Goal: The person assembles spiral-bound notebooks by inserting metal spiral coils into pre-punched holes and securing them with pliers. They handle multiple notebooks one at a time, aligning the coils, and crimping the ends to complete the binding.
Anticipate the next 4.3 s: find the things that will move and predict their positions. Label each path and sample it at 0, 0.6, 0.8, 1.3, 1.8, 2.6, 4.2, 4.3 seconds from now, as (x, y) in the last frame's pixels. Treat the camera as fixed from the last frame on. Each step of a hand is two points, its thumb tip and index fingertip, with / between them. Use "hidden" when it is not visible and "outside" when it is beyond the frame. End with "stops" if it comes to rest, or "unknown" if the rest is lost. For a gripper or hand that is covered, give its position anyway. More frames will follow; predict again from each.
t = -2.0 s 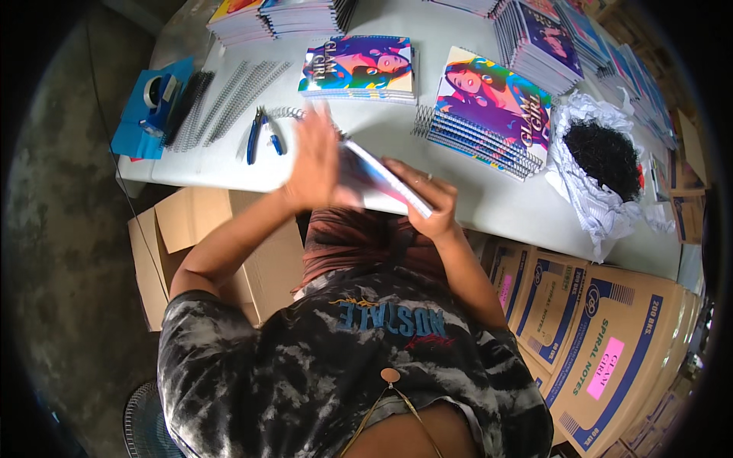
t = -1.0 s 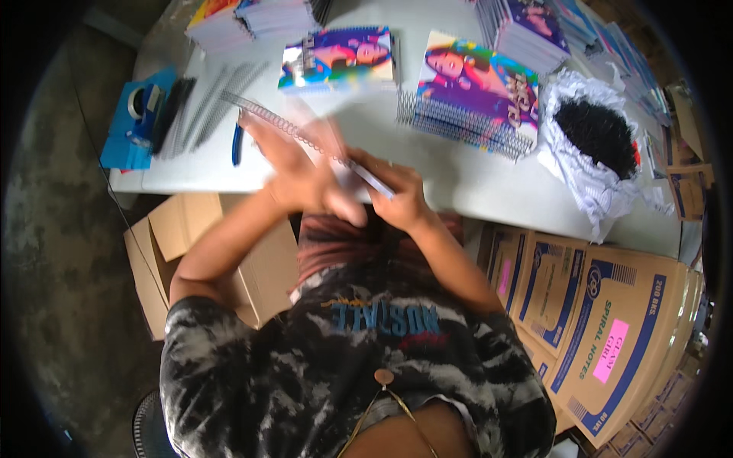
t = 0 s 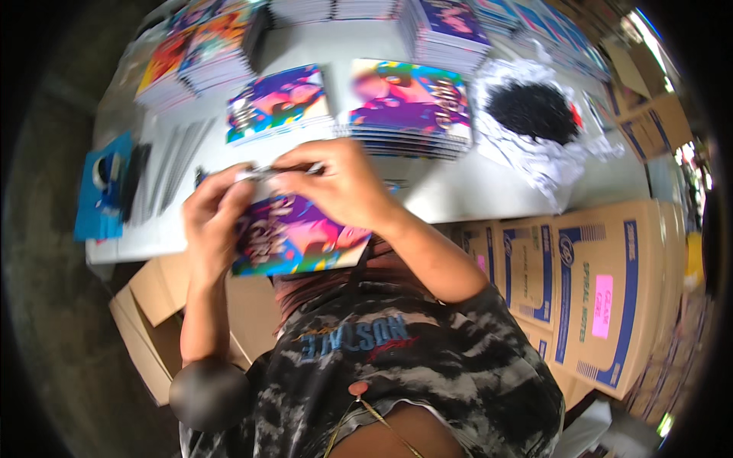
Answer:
Glam Girl notebook: (304, 227) (331, 200) (355, 205) (423, 90) (404, 91) stops
Glam Girl notebook: (276, 102) (276, 102) (276, 102) (276, 102) (274, 96) (336, 143) (344, 159) (344, 159)
metal spiral coil: (315, 171) (357, 172) (383, 179) (420, 55) (405, 56) stops
metal spiral coil: hidden hidden hidden hidden hidden (178, 154) (213, 128) (212, 128)
left hand: (242, 185)/(245, 170) (292, 175)/(288, 164) (319, 171)/(317, 163) (362, 84)/(352, 78) (284, 122)/(279, 100) (199, 136)/(193, 127) (273, 140)/(273, 121) (273, 139)/(273, 120)
right hand: (277, 182)/(277, 168) (322, 179)/(326, 164) (346, 181)/(349, 165) (485, 124)/(477, 108) (473, 133)/(487, 118) (376, 143)/(375, 132) (382, 168)/(377, 153) (381, 169)/(376, 154)

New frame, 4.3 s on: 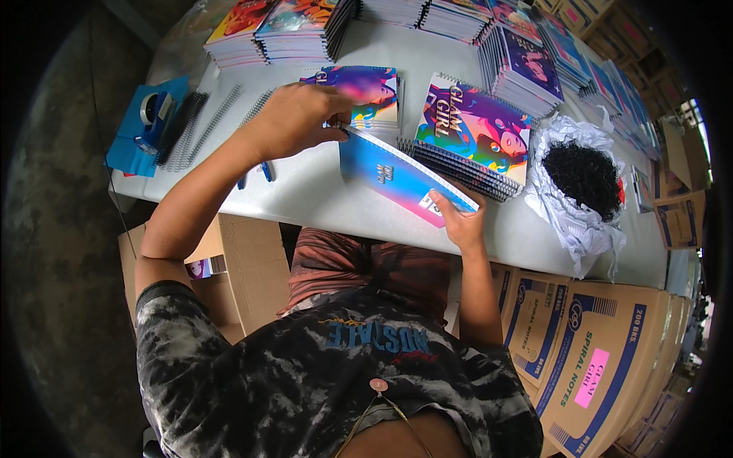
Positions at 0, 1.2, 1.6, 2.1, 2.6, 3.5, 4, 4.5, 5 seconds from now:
Glam Girl notebook: (403, 175) (352, 204) (360, 204) (358, 205) (349, 204) (363, 203) (363, 203) (359, 201) (349, 198)
metal spiral coil: (281, 105) (265, 120) (279, 133) (260, 147) (268, 151) (270, 154) (282, 151) (294, 149) (297, 155)
left hand: (339, 134)/(344, 116) (320, 181)/(261, 108) (354, 253)/(333, 180) (353, 170)/(326, 151) (345, 203)/(270, 131) (335, 174)/(343, 155) (339, 179)/(337, 162) (351, 239)/(337, 172) (356, 203)/(305, 112)
right hand: (434, 194)/(432, 179) (393, 218)/(384, 200) (392, 213)/(385, 195) (381, 209)/(375, 189) (379, 217)/(373, 197) (389, 204)/(385, 185) (384, 206)/(377, 184) (384, 206)/(378, 183) (376, 209)/(367, 188)

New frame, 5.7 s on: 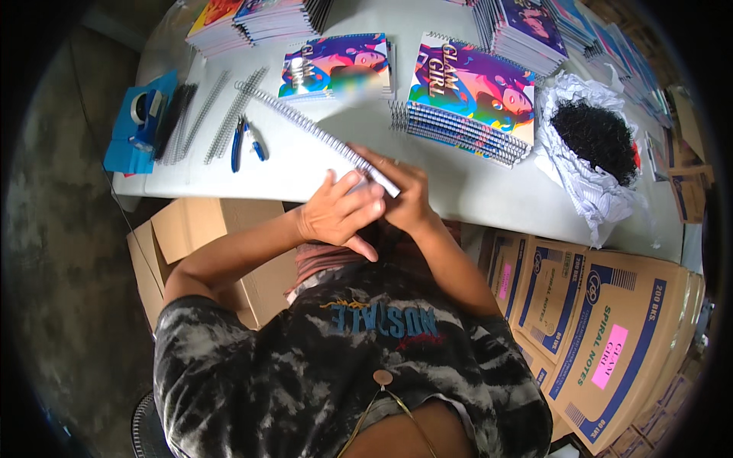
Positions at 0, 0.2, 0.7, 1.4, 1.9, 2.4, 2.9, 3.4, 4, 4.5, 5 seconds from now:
Glam Girl notebook: (330, 147) (315, 161) (300, 202) (321, 199) (489, 70) (469, 80) stops
Glam Girl notebook: (334, 64) (334, 64) (334, 64) (334, 64) (334, 64) (336, 66) (323, 67) (365, 145) (375, 127) (366, 137) (368, 139)
metal spiral coil: (304, 123) (304, 147) (309, 138) (360, 166) (483, 114) (454, 117) stops
metal spiral coil: (235, 116) (235, 116) (235, 116) (235, 116) (235, 116) (235, 116) (235, 116) (235, 116) (232, 97) (229, 135) (223, 123)
left hand: (369, 263)/(380, 201) (382, 233)/(371, 149) (248, 152)/(254, 135) (292, 159)/(288, 145) (431, 63)/(411, 41) (361, 107)/(348, 63) (245, 108)/(268, 77) (256, 102)/(259, 90) (252, 92)/(269, 86) (278, 89)/(277, 117) (291, 107)/(290, 94)
right hand: (364, 179)/(357, 145) (351, 188)/(344, 153) (272, 139)/(269, 122) (312, 163)/(313, 144) (532, 126)/(546, 126) (522, 139)/(556, 142) (423, 125)/(407, 97) (403, 156)/(407, 142) (417, 139)/(418, 114) (412, 149)/(403, 127) (409, 159)/(404, 146)

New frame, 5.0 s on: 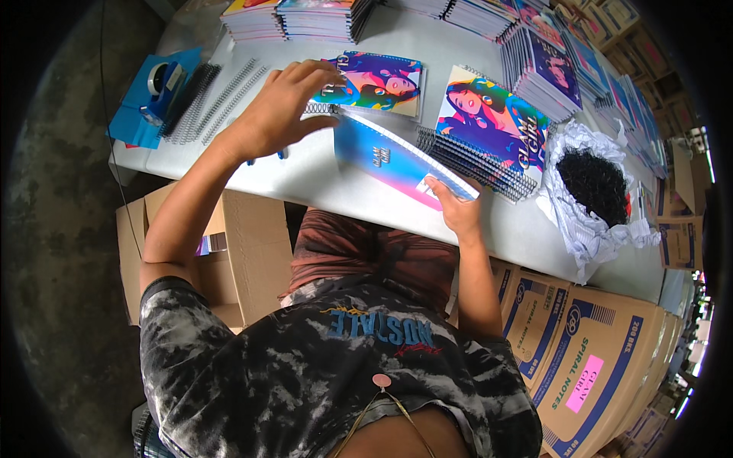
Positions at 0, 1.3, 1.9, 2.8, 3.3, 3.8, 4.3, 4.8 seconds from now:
Glam Girl notebook: (396, 158) (369, 195) (362, 179) (383, 178) (384, 174) (380, 177) (381, 181) (364, 199)
metal spiral coil: (281, 112) (294, 133) (302, 114) (310, 110) (297, 115) (308, 119) (311, 122) (299, 143)
left hand: (333, 113)/(335, 99) (346, 239)/(344, 179) (355, 219)/(334, 156) (341, 136)/(354, 118) (350, 134)/(357, 118) (348, 136)/(353, 127) (351, 141)/(351, 134) (347, 138)/(326, 155)
right hand: (428, 183)/(426, 170) (389, 207)/(390, 184) (392, 197)/(392, 178) (412, 181)/(409, 167) (412, 181)/(410, 161) (410, 181)/(409, 161) (409, 184)/(407, 164) (405, 184)/(401, 178)

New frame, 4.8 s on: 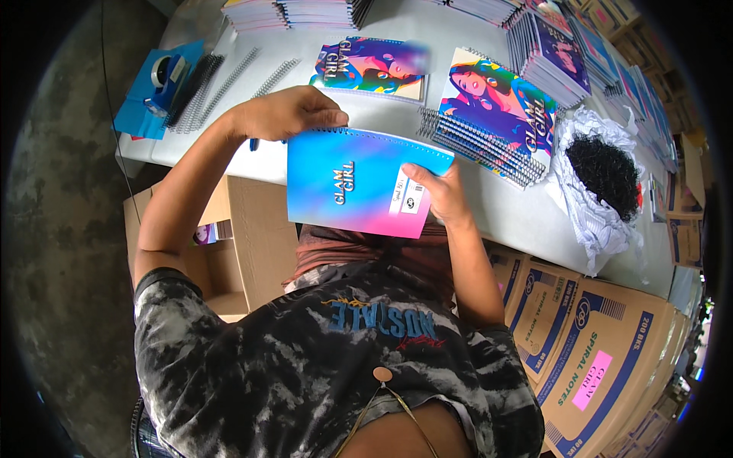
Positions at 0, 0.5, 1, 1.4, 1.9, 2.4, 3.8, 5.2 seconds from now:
Glam Girl notebook: (364, 182) (368, 190) (374, 193) (377, 193) (363, 196) (372, 187) (371, 211) (375, 198)
metal spiral coil: (292, 124) (302, 135) (324, 125) (328, 124) (325, 124) (338, 113) (358, 126) (267, 116)
blue-handled pliers: (258, 141) (258, 141) (283, 109) (381, 135) (389, 135) (388, 134) (414, 144) (311, 211)
left hand: (346, 120)/(325, 139) (256, 114)/(236, 115) (244, 123)/(243, 128) (347, 159)/(339, 147) (339, 154)/(334, 146) (350, 165)/(368, 138) (375, 173)/(373, 165) (361, 186)/(355, 179)
right hand: (407, 166)/(403, 160) (401, 179)/(400, 175) (411, 185)/(408, 185) (407, 186)/(405, 187) (387, 183)/(393, 182) (401, 179)/(402, 177) (389, 224)/(390, 210) (405, 245)/(407, 228)

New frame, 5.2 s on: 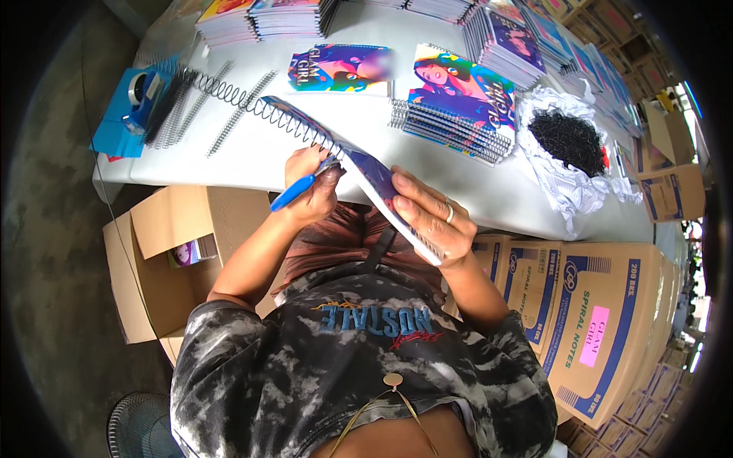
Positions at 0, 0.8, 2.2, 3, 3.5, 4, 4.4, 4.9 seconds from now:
Glam Girl notebook: (361, 174) (405, 134) (370, 150) (367, 160) (363, 171) (368, 158) (364, 164) (354, 186)
metal spiral coil: (258, 105) (360, 58) (284, 98) (285, 106) (282, 111) (283, 104) (282, 113) (270, 124)
blue-handled pliers: (306, 183) (291, 142) hidden hidden hidden hidden hidden hidden
left hand: (344, 171)/(337, 167) (298, 136)/(290, 124) (331, 113)/(338, 99) (331, 130)/(335, 114) (331, 136)/(333, 123) (339, 130)/(340, 115) (335, 134)/(340, 119) (333, 137)/(333, 128)
right hand: (394, 216)/(394, 196) (440, 147)/(440, 134) (402, 154)/(398, 135) (397, 163)/(391, 143) (398, 167)/(393, 150) (401, 161)/(397, 143) (398, 166)/(391, 146) (396, 168)/(389, 159)

